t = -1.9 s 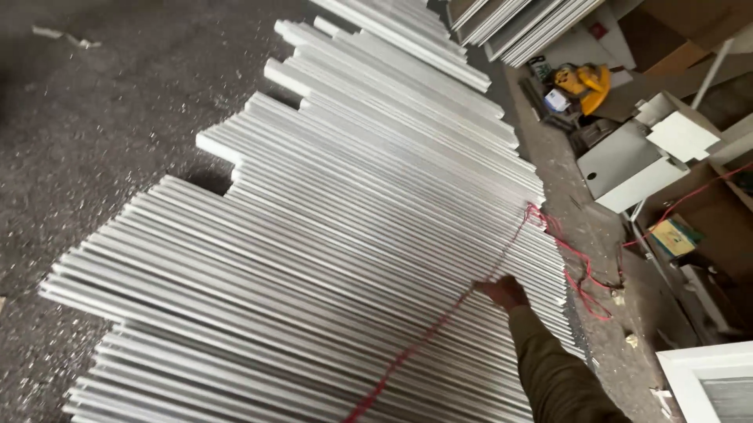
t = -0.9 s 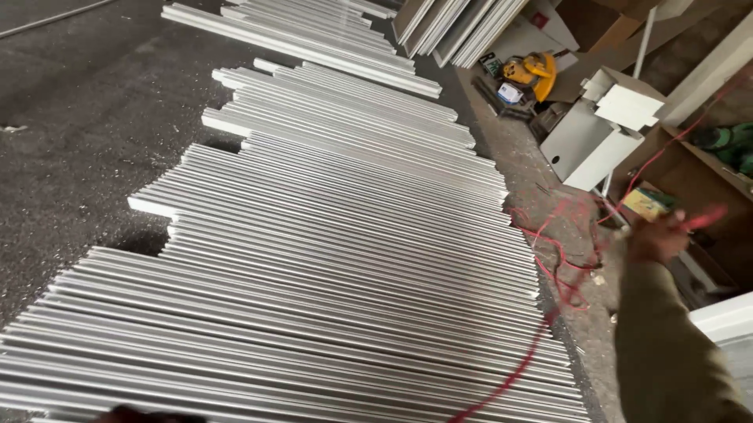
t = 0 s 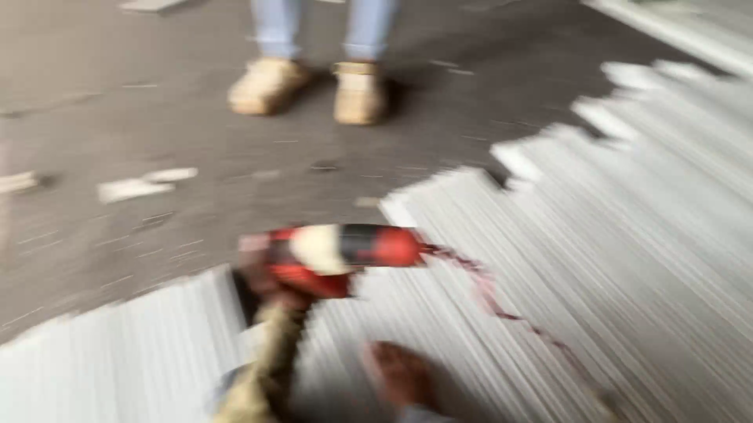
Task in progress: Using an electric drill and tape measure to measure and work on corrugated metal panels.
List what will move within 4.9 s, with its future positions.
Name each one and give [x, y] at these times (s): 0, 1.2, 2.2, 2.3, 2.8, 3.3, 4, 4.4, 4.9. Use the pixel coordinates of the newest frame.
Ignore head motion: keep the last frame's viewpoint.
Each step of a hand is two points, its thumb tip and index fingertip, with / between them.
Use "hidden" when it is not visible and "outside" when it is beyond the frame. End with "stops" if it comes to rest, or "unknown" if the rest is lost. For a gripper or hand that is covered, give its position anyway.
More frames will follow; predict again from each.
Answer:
red and black electric drill: [329, 253] [125, 326] [126, 330] [133, 331] [123, 344] [119, 324] [122, 321] [114, 336] [90, 340]
red power cord: [506, 314] [261, 307] [256, 322] [256, 321] [268, 318] [254, 321] [250, 321] [240, 326] [232, 338]
left hand: [313, 235]/[353, 228] [80, 334]/[119, 335] [98, 336]/[142, 321] [111, 333]/[153, 330] [79, 357]/[142, 331] [73, 327]/[134, 322] [81, 325]/[136, 321] [66, 344]/[135, 319] [37, 347]/[104, 341]
right hand: [450, 349]/[450, 351] [109, 368]/[158, 326] [100, 380]/[158, 333] [98, 381]/[151, 335] [99, 397]/[159, 343] [98, 370]/[164, 326] [98, 369]/[162, 330] [96, 379]/[154, 333] [56, 395]/[128, 346]

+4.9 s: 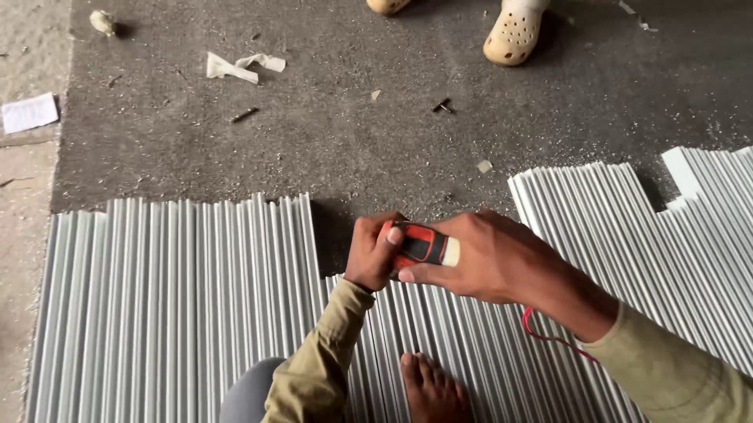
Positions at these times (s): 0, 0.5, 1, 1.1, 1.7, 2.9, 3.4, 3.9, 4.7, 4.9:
red and black electric drill: [425, 246] [407, 247] [371, 251] [367, 243] [404, 248] [406, 266] [409, 256] [398, 258] [393, 266] [392, 268]
red power cord: [545, 337] [532, 332] [558, 335] [551, 332] [547, 337] [528, 354] [534, 357] [520, 350] stops
left hand: [397, 227]/[405, 242] [382, 233]/[398, 243] [336, 249]/[375, 237] [333, 249]/[371, 240] [377, 236]/[397, 238] [377, 251]/[394, 258] [380, 237]/[389, 253] [372, 243]/[387, 252] [366, 256]/[390, 250] [365, 256]/[390, 253]
right hand: [406, 279]/[455, 274] [396, 282]/[446, 272] [376, 284]/[406, 253] [374, 281]/[404, 249] [396, 280]/[425, 266] [393, 311]/[447, 296] [392, 295]/[444, 286] [386, 298]/[435, 288] [382, 309]/[432, 292] [384, 311]/[429, 292]

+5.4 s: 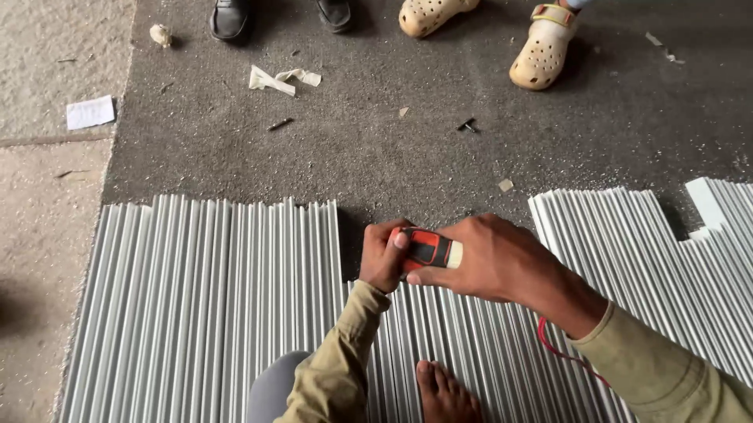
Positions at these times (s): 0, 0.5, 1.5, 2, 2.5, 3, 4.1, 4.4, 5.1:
red and black electric drill: [427, 249] [416, 253] [412, 238] [403, 239] [398, 239] [391, 250] [395, 257] stops
red power cord: [557, 354] [544, 348] [542, 338] [541, 335] [537, 335] hidden [530, 339] [532, 334] [556, 344]
left hand: [402, 234]/[416, 241] [390, 240]/[409, 244] [384, 224]/[400, 232] [378, 228]/[396, 234] [373, 225]/[395, 235] [367, 246]/[384, 241] [367, 249]/[390, 250] [363, 252]/[388, 248] [364, 260]/[380, 254]
right hand: [413, 284]/[455, 275] [405, 289]/[449, 279] [400, 271]/[437, 260] [393, 273]/[437, 263] [384, 271]/[430, 257] [387, 286]/[412, 265] [383, 290]/[406, 259] [379, 286]/[404, 260] [389, 297]/[405, 264]

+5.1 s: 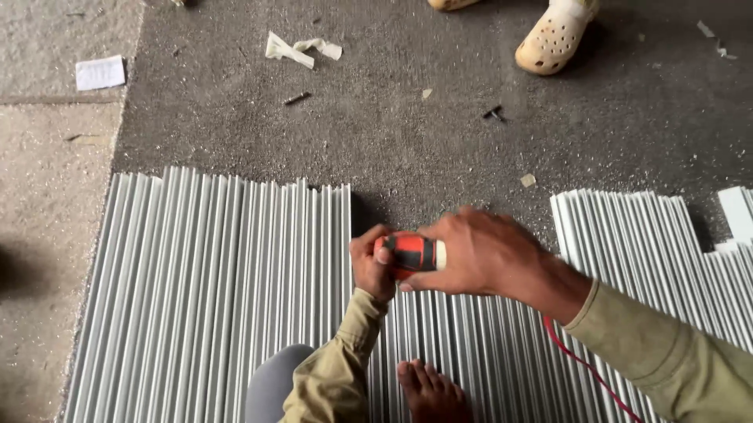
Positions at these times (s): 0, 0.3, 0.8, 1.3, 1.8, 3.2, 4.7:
red and black electric drill: [412, 253] [429, 248] [424, 245] [415, 249] [392, 264] stops
red power cord: [579, 361] [555, 343] [556, 357] [558, 363] hidden [552, 385] [548, 388]
left hand: [384, 254]/[397, 246] [407, 235]/[414, 238] [398, 227]/[404, 237] [389, 234]/[397, 241] [366, 257]/[384, 248] [367, 250]/[385, 247] [362, 257]/[379, 254]
right hand: [408, 296]/[425, 261] [414, 280]/[430, 257] [406, 279]/[436, 258] [400, 287]/[433, 269] [392, 311]/[423, 285] [391, 320]/[425, 288] [381, 319]/[426, 293]

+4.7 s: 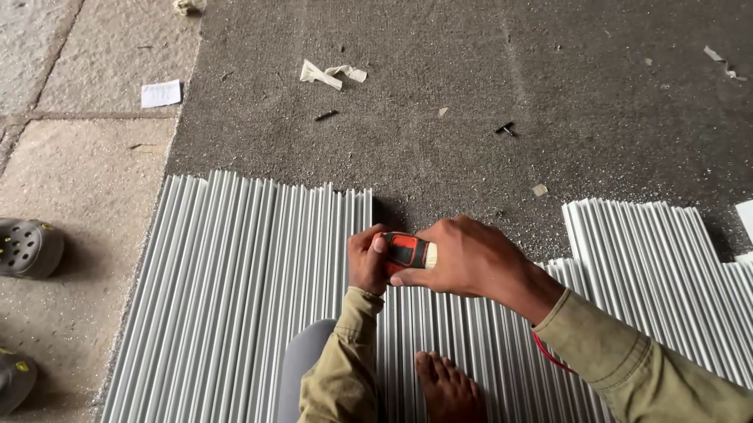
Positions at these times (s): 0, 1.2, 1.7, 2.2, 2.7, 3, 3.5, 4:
red and black electric drill: [407, 251] [405, 239] [411, 237] [411, 241] [409, 240] [397, 240] [410, 247] [432, 309]
red power cord: [551, 357] [570, 352] [562, 349] [561, 347] [557, 339] [530, 318] [526, 327] [443, 372]
left hand: [382, 239]/[396, 244] [377, 233]/[395, 235] [384, 229]/[400, 238] [386, 231]/[400, 237] [380, 233]/[402, 231] [374, 236]/[393, 233] [389, 251]/[396, 224] [425, 256]/[410, 253]
right hand: [397, 288]/[438, 271] [403, 278]/[427, 255] [405, 274]/[431, 254] [408, 276]/[430, 254] [407, 277]/[432, 253] [401, 278]/[413, 248] [416, 272]/[405, 236] [455, 288]/[433, 305]

